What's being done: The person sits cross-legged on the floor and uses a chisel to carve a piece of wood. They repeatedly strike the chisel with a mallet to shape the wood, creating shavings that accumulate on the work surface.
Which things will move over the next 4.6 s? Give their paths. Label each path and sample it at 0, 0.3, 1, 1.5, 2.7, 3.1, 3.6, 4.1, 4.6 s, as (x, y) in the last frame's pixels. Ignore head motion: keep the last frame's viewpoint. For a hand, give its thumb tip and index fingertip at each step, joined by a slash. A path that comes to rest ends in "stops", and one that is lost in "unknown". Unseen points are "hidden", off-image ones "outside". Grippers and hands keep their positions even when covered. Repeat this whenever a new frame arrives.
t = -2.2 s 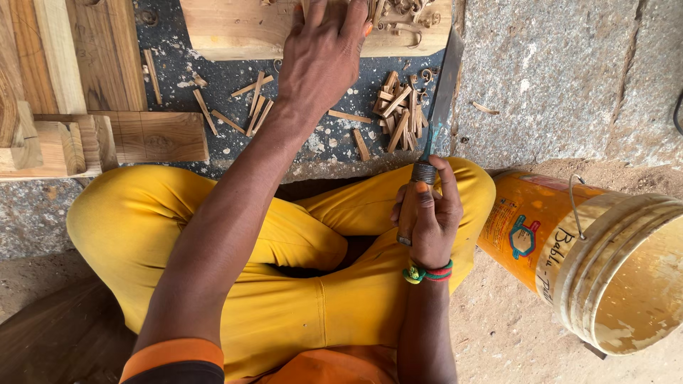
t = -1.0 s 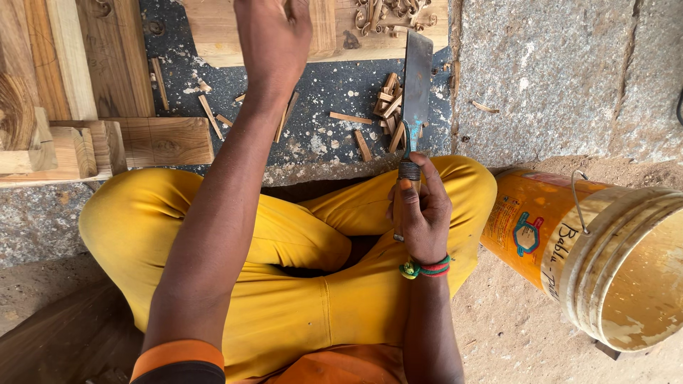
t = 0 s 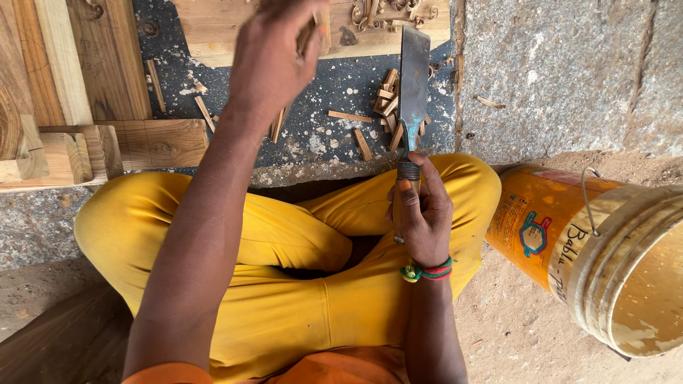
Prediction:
wide-blade chisel with wooden handle: (412, 128) (408, 127) (402, 129) (353, 127) (309, 89) (302, 70) (304, 65) (372, 127) (344, 130)
left hand: (316, 34)/(316, 18) (328, 36)/outside (305, 28)/(307, 22) (282, 31)/(287, 16) outside/(258, 6) outside/(263, 11) (252, 12)/(254, 22) (296, 4)/(289, 1) outside
right hand: (405, 182)/(408, 156) (401, 182)/(405, 155) (396, 184)/(402, 158) (349, 189)/(361, 154) (310, 148)/(315, 104) (300, 131)/(308, 85) (300, 124)/(309, 83) (354, 184)/(367, 155) (335, 188)/(348, 158)

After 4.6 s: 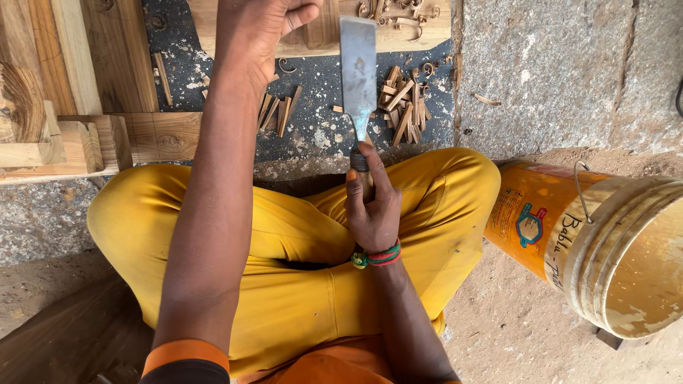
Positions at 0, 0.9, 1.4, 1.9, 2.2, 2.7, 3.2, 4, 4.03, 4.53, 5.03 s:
wide-blade chisel with wooden handle: (360, 117) (349, 124) (350, 123) (357, 119) (359, 118) (362, 117) (355, 118) (348, 114) (347, 114) (340, 107) (338, 105)
left hand: outside outside/(307, 4) (325, 4)/(313, 4) (325, 7)/(321, 11) (325, 15)/(312, 14) (306, 15)/(297, 21) (291, 21)/(286, 27) (291, 20)/(291, 29) (295, 18)/(294, 28) (301, 23)/(298, 28) (301, 19)/(298, 29)
right hand: (351, 173)/(363, 145) (346, 175)/(354, 149) (345, 174)/(355, 148) (350, 172)/(360, 146) (352, 170)/(362, 145) (353, 170)/(363, 144) (348, 173)/(360, 145) (342, 171)/(355, 134) (343, 170)/(354, 134) (336, 161)/(347, 127) (335, 161)/(345, 127)

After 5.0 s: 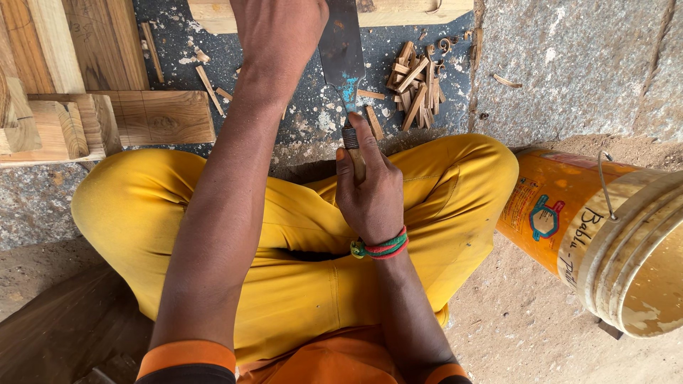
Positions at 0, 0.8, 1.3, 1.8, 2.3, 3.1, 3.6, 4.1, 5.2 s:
wide-blade chisel with wooden handle: (348, 91) (348, 93) (347, 92) (351, 79) (345, 72) (368, 49) (365, 80) (342, 49) (397, 65)
right hand: (343, 153)/(355, 116) (343, 154)/(355, 117) (343, 153)/(355, 116) (348, 139)/(357, 105) (340, 137)/(353, 101) (349, 117)/(368, 75) (355, 150)/(373, 109) (333, 118)/(347, 72) (377, 119)/(397, 86)

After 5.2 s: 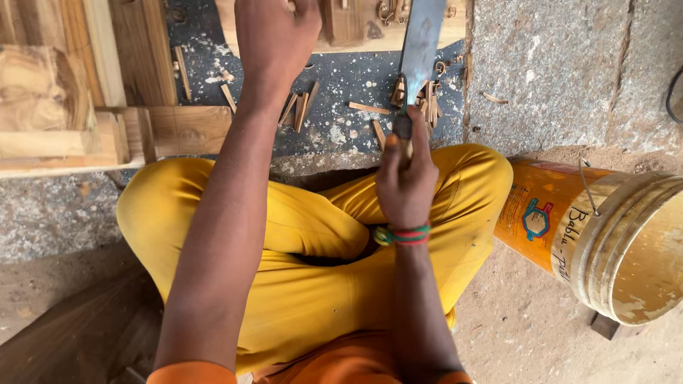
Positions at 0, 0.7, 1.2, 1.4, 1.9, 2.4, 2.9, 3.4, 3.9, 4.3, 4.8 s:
wide-blade chisel with wooden handle: (411, 87) (363, 89) (352, 45) (358, 37) (403, 77) (392, 100) (371, 107) (374, 107) (377, 107) (370, 107) (360, 102)
left hand: outside (345, 44)/(346, 38) unknown
right hand: (394, 134)/(411, 105) (355, 139)/(367, 100) (340, 94)/(350, 51) (348, 93)/(359, 52) (389, 127)/(402, 99) (383, 152)/(392, 125) (367, 156)/(377, 129) (365, 160)/(380, 128) (368, 160)/(382, 126) (363, 162)/(376, 128) (355, 155)/(366, 124)

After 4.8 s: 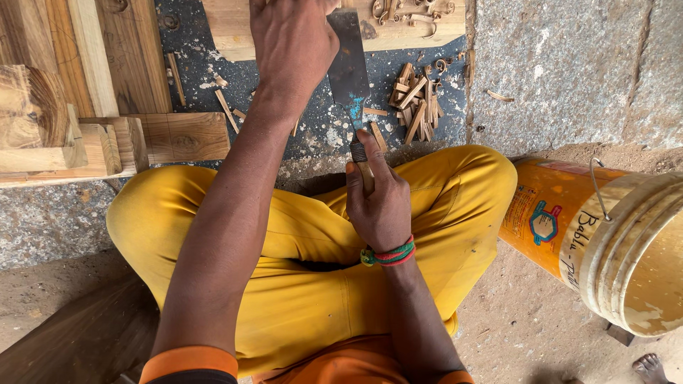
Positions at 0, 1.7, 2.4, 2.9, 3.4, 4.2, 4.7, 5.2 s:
wide-blade chisel with wooden handle: (355, 109) (368, 94) (350, 90) (347, 63) (396, 100) (373, 115) (364, 115) (359, 111)
left hand: (322, 21)/outside (290, 21)/(284, 21) (332, 58)/(338, 46) (333, 24)/(337, 29) (314, 6)/(308, 13) (330, 15)/(338, 3) (319, 17)/outside (321, 31)/outside
right hand: (351, 165)/(362, 132) (358, 152)/(371, 115) (343, 150)/(354, 112) (331, 109)/(344, 66) (380, 155)/(391, 123) (365, 170)/(381, 133) (358, 170)/(374, 136) (353, 167)/(368, 131)

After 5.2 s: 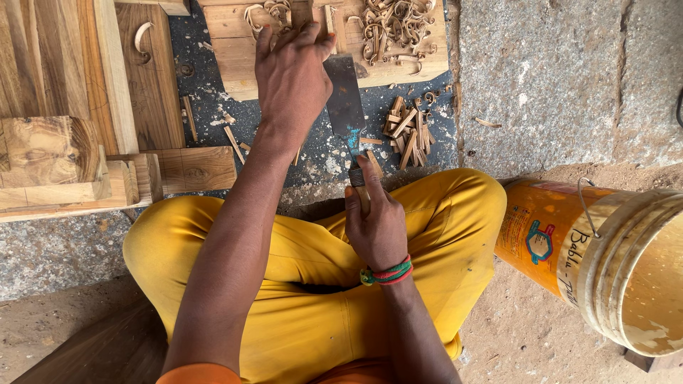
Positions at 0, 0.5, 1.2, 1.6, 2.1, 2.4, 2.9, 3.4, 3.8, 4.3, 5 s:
wide-blade chisel with wooden handle: (352, 139) (355, 140) (343, 126) (340, 94) (383, 130) (394, 140) (395, 104) (373, 141) (370, 144) (352, 145) (350, 143)
thin wooden strip: (330, 28) (331, 36) (331, 36) (331, 36) (331, 36) (334, 27) (327, 31) (329, 40) (330, 44) hidden hidden
left hand: (317, 70)/(331, 42) (323, 77)/(337, 56) (345, 91)/(343, 70) (336, 83)/(339, 64) (293, 80)/(305, 58) (338, 70)/(342, 50) (324, 70)/(329, 55) (326, 67)/(331, 55) (322, 66)/(333, 52) (312, 69)/(330, 43) (319, 77)/(336, 46)
right hand: (349, 189)/(362, 156) (352, 190)/(364, 153) (344, 174)/(356, 137) (329, 141)/(339, 104) (376, 180)/(385, 147) (386, 183)/(399, 157) (389, 153)/(404, 120) (371, 188)/(386, 159) (366, 198)/(382, 163) (352, 198)/(363, 163) (349, 195)/(359, 160)

